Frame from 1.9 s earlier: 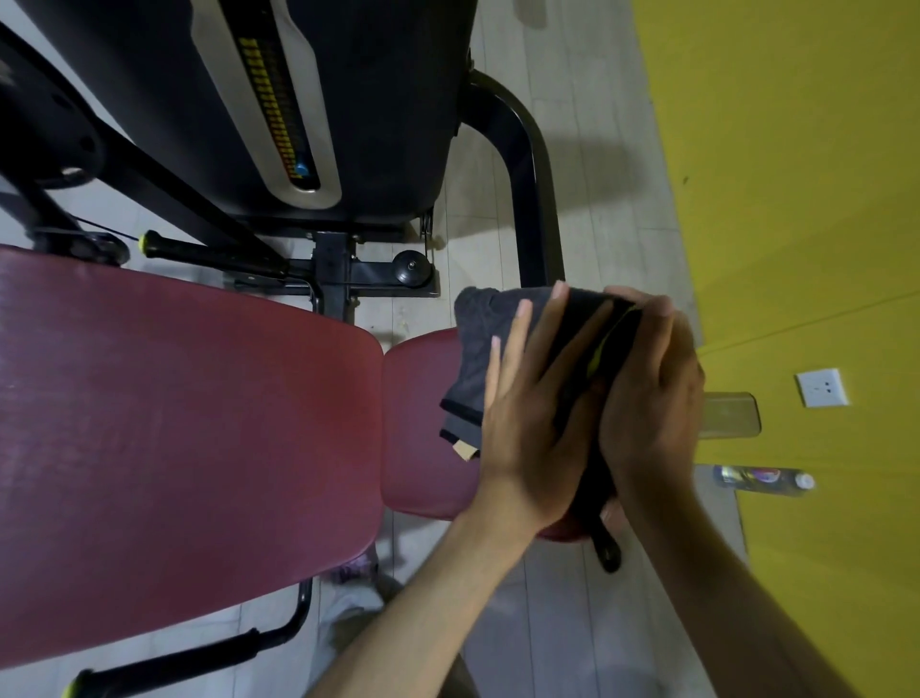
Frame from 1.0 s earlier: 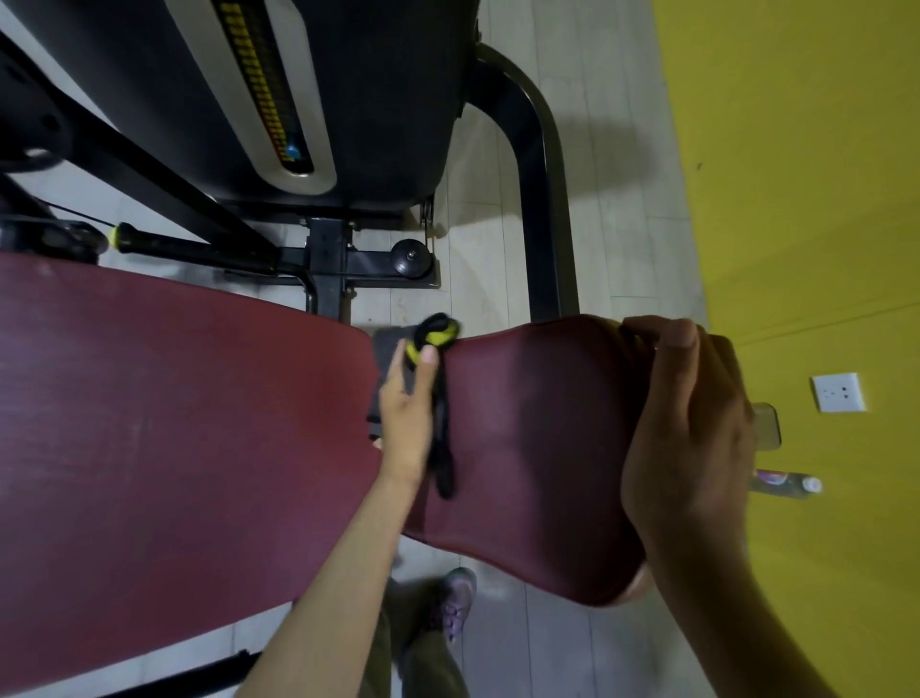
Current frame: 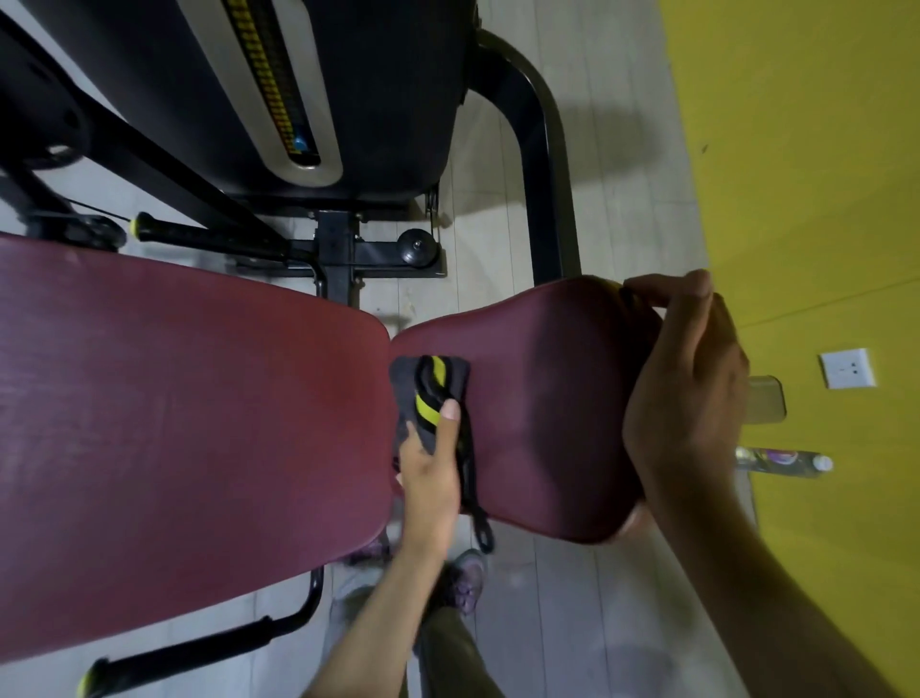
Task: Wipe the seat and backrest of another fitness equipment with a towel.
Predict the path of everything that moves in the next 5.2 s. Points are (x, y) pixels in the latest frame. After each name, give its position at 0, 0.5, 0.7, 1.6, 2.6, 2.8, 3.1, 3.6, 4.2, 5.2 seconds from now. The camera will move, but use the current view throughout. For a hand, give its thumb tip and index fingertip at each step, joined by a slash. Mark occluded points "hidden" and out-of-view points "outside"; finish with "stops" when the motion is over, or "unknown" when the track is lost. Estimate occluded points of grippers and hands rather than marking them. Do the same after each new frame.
dark gray towel with yellow trim: (430, 400) (438, 429) (393, 443) (380, 390) outside hidden hidden hidden hidden outside
left hand: (450, 402)/(434, 402) (458, 448)/(438, 423) (404, 438)/(401, 436) (393, 381)/(402, 383) unknown
right hand: (717, 288)/(630, 288) (718, 297)/(638, 297) (706, 299)/(638, 299) (692, 297)/(635, 299) outside unknown

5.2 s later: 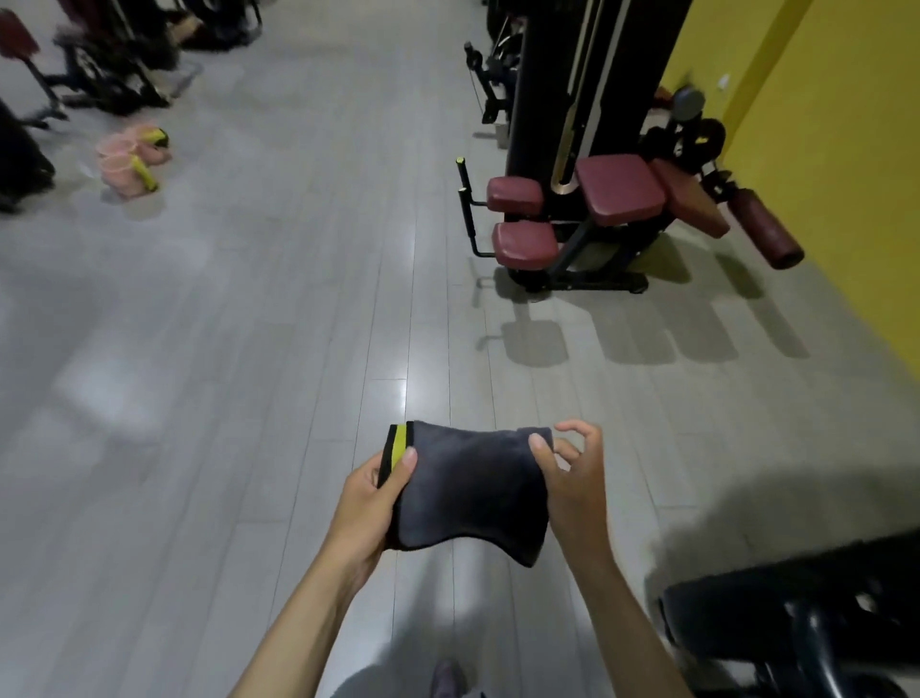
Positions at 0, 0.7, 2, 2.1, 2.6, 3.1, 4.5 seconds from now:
dark gray towel with yellow trim: (469, 486) (470, 223) (498, 119) (510, 117) (548, 128) (531, 171) (531, 228)
left hand: (413, 451)/(426, 456) (436, 224)/(438, 233) (486, 114)/(487, 114) (500, 110)/(499, 111) (547, 115)/(550, 117) (522, 164)/(524, 165) (504, 217)/(513, 218)
right hand: (533, 438)/(555, 427) (499, 205)/(508, 197) (511, 117)/(516, 115) (525, 119)/(533, 119) (565, 138)/(555, 143) (534, 171)/(536, 179) (521, 229)/(530, 223)

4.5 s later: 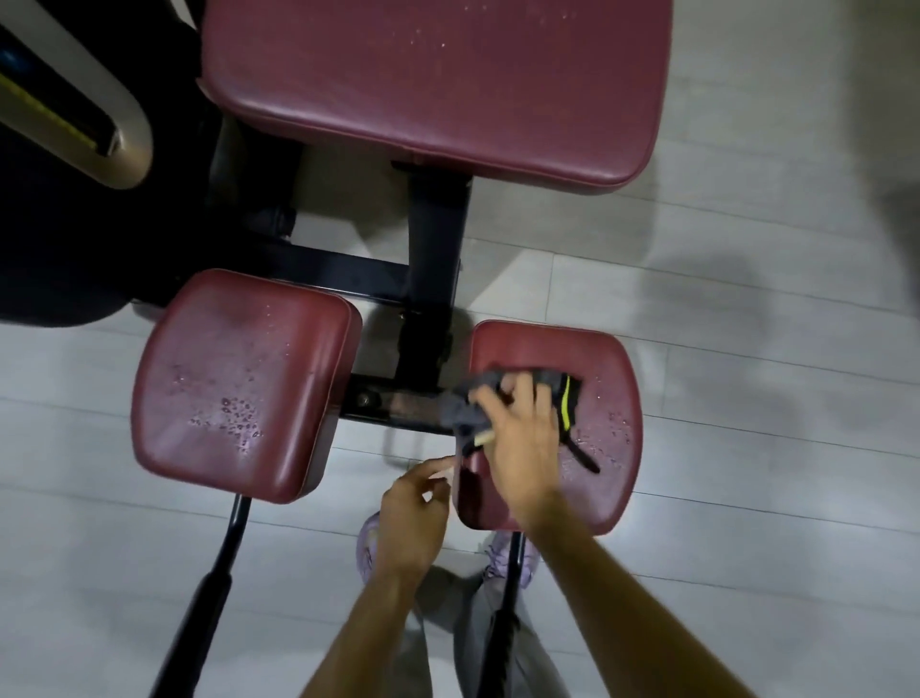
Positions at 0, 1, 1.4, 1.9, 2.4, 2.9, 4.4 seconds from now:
dark gray towel with yellow trim: (510, 404) (540, 455) (557, 461) (577, 341) (585, 459) (605, 489) (490, 447)
left hand: (433, 488)/(456, 459) (443, 439)/(453, 405) (488, 425)/(468, 376) (492, 421)/(474, 373) (494, 417)/(477, 374) (495, 420)/(476, 378) (400, 422)/(413, 402)
right hand: (507, 438)/(478, 398) (534, 463)/(517, 446) (542, 497)/(536, 456) (577, 349)/(554, 319) (576, 484)/(568, 455) (591, 536)/(586, 483) (483, 455)/(500, 420)

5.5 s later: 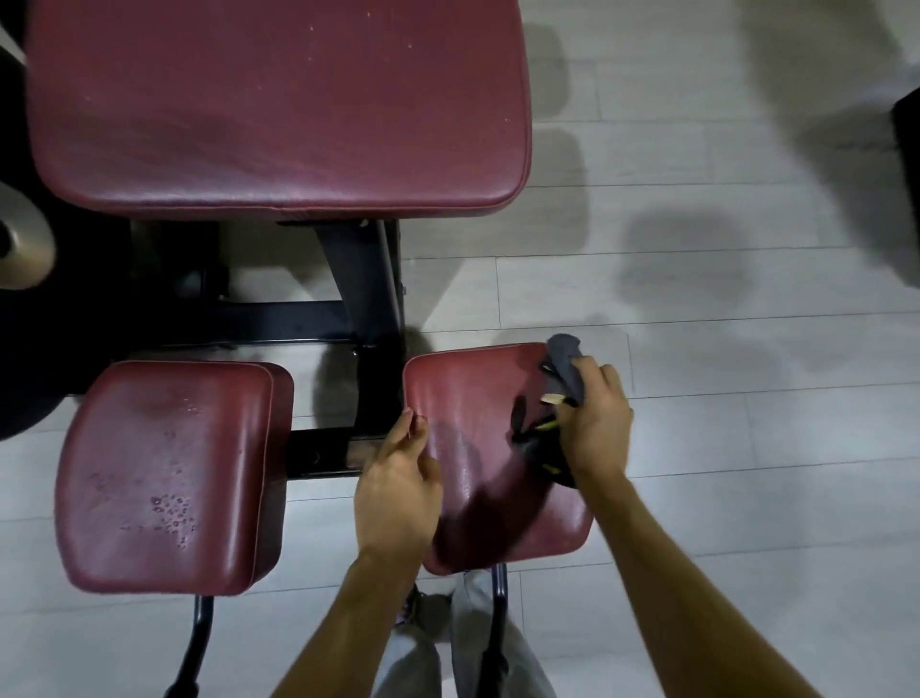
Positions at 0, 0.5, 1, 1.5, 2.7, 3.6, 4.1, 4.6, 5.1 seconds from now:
dark gray towel with yellow trim: (558, 407) (502, 368) (417, 352) (425, 348) (581, 365) (560, 559) (523, 564) (364, 588) (364, 465)
left hand: (421, 458)/(426, 423) (413, 465)/(421, 417) (416, 447)/(427, 405) (421, 450)/(432, 410) (429, 471)/(434, 428) (408, 499)/(397, 427) (345, 536)/(339, 468) (278, 553)/(279, 493) (226, 582)/(233, 532)
right hand: (569, 411)/(567, 372) (535, 364)/(494, 330) (394, 365)/(390, 342) (388, 346)/(386, 339) (588, 376)/(580, 367) (569, 561)/(572, 533) (544, 573)/(564, 565) (384, 577)/(361, 568) (371, 512)/(328, 504)

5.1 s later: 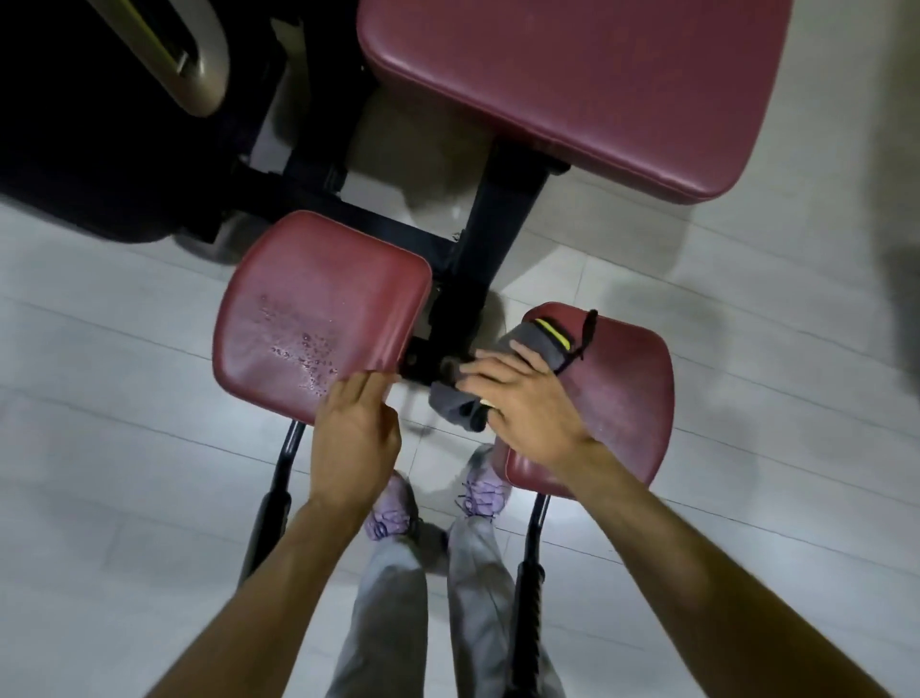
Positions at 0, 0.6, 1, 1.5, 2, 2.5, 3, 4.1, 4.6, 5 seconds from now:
dark gray towel with yellow trim: (506, 368) (514, 347) (498, 406) (504, 372) (557, 288) (551, 292) (673, 324) (492, 474) (361, 313) (334, 384)
left hand: (374, 418)/(392, 380) (413, 439)/(421, 408) (428, 426)/(430, 400) (446, 415)/(453, 393) (525, 402)/(509, 386) (549, 394)/(505, 388) (558, 395)/(521, 395) (347, 399)/(352, 391) (185, 376)/(195, 364) (210, 352)/(216, 330)
right hand: (499, 408)/(464, 389) (510, 391)/(504, 388) (502, 451)/(495, 445) (506, 419)/(496, 415) (564, 291)/(557, 283) (551, 288)/(538, 284) (684, 342)/(674, 338) (503, 483)/(514, 486) (357, 347)/(361, 321) (313, 413)/(311, 391)

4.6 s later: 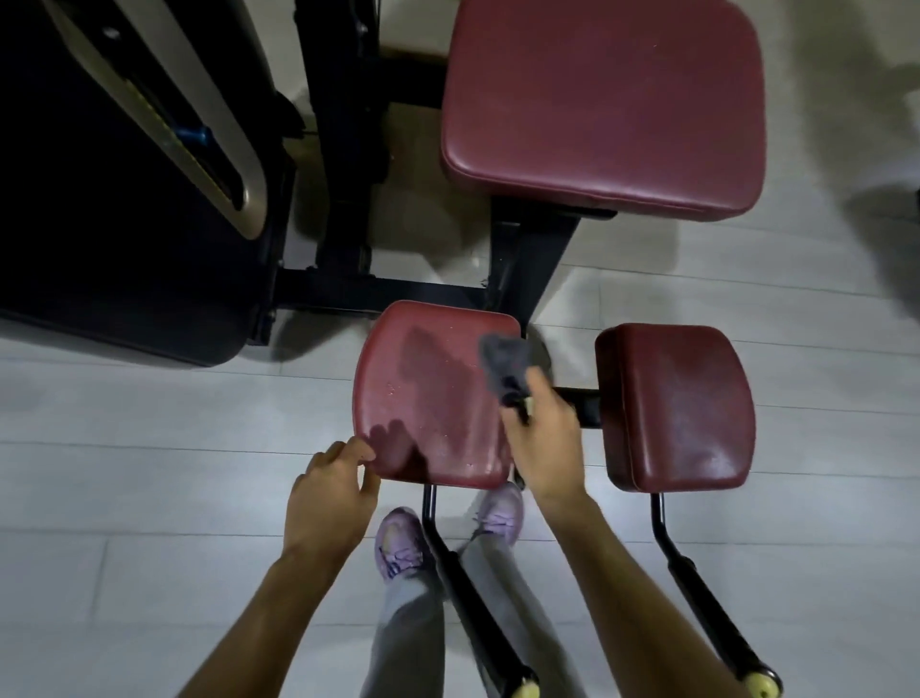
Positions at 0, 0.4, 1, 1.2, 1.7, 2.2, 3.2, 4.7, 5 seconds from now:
dark gray towel with yellow trim: (509, 377) (471, 444) (474, 448) (467, 432) (437, 420) (434, 317) (383, 445) (457, 408) (463, 421)
left hand: (368, 470)/(372, 457) (368, 444)/(367, 423) (356, 432)/(360, 413) (355, 433)/(360, 413) (349, 445)/(360, 417) (332, 452)/(346, 417) (292, 441)/(303, 413) (351, 429)/(366, 393) (354, 422)/(364, 400)
right hand: (511, 407)/(513, 384) (461, 474)/(454, 455) (446, 480)/(449, 461) (452, 438)/(448, 418) (427, 439)/(431, 411) (423, 332)/(428, 297) (368, 476)/(356, 446) (460, 434)/(453, 399) (464, 440)/(453, 407)

